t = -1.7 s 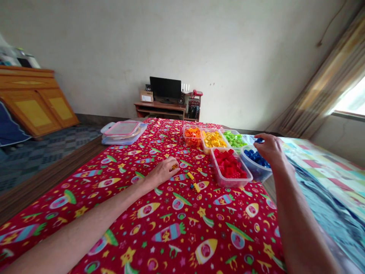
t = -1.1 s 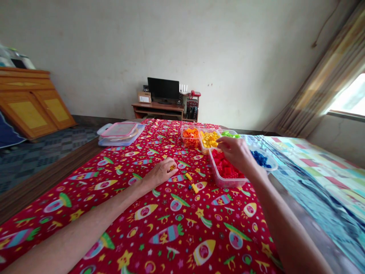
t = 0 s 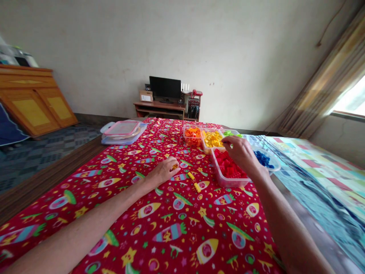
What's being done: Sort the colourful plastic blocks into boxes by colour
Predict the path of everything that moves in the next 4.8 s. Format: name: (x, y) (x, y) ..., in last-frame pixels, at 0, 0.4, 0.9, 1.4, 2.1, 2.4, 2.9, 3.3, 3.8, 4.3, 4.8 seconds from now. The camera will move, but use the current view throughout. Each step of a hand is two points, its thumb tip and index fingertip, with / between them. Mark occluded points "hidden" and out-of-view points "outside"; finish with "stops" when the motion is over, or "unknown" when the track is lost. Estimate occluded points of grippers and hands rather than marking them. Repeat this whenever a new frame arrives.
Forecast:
handful of yellow blocks: (174, 167) (176, 164) (178, 166) (177, 167) (184, 167) (191, 157) hidden hidden hidden hidden hidden
left hand: (179, 168)/(177, 170) (177, 169)/(181, 159) (175, 168)/(183, 165) (180, 168)/(183, 165) (185, 171)/(189, 162) (192, 159)/(194, 156) (209, 135)/(211, 132) (181, 155)/(185, 156) stops
right hand: (227, 144)/(221, 144) (252, 144)/(248, 143) (190, 189)/(192, 186) (192, 176)/(191, 176) (198, 171)/(195, 171) (193, 181)/(189, 177) (193, 181)/(192, 182) (194, 181)/(191, 182) (213, 141)/(212, 145) (218, 132)/(218, 135) (208, 140)/(207, 141)

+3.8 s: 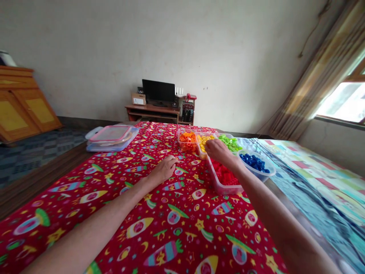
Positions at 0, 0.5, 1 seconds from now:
right hand: (208, 147)/(208, 150) (213, 137)/(213, 140) (203, 145)/(202, 145)

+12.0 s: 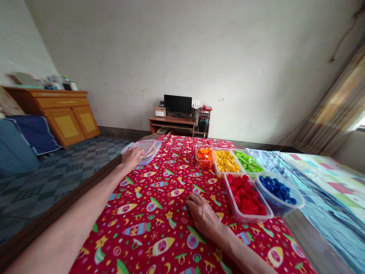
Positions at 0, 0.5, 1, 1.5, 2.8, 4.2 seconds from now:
pink-rimmed rectangular lid: (144, 148) (138, 130) (159, 155) (184, 176) (205, 186) (214, 197)
clear box of red blocks: (247, 197) (246, 196) (234, 197) (218, 208) (210, 210) (212, 209)
left hand: (143, 156)/(142, 157) (125, 135)/(124, 133) (138, 154)/(135, 151) (163, 166)/(160, 164) (193, 170)/(190, 168) (201, 179)/(196, 184)
right hand: (193, 208)/(185, 209) (247, 223)/(242, 218) (251, 228)/(244, 231) (247, 216)/(234, 210) (240, 179)/(234, 191) (238, 196)/(238, 206)

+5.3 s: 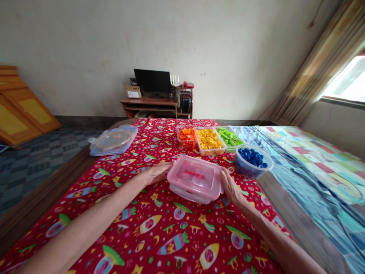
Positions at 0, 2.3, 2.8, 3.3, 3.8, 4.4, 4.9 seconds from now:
left hand: (178, 163)/(179, 168) (175, 167)/(175, 175) (177, 164)/(178, 168) (178, 164)/(174, 167) (175, 167)/(173, 167) (176, 165)/(174, 164) (180, 160)/(171, 167)
right hand: (221, 171)/(214, 170) (222, 174)/(218, 184) (219, 168)/(216, 163) (215, 172)/(213, 162) stops

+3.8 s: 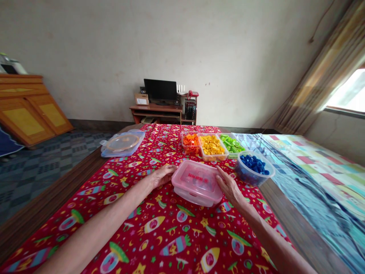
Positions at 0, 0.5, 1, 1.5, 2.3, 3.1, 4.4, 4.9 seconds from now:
pink-rimmed rectangular lid: (197, 179) (197, 179) (198, 178) (197, 179) (198, 179) (223, 172) (225, 175) (225, 175)
clear box of red blocks: (197, 190) (197, 189) (198, 188) (198, 189) (198, 188) (224, 180) (224, 184) (224, 184)
round tub of blue blocks: (254, 168) (254, 168) (254, 168) (254, 168) (254, 168) (254, 168) (255, 168) (246, 153)
left hand: (180, 170)/(177, 170) (181, 169)/(178, 168) (185, 164)/(176, 170) (186, 165)/(177, 172) unknown
right hand: (217, 176)/(215, 166) (217, 176)/(215, 167) (218, 176)/(214, 167) (218, 176)/(214, 168) (220, 175)/(215, 178) (243, 180)/(245, 190) (270, 166)/(271, 174) (263, 149)/(257, 151)

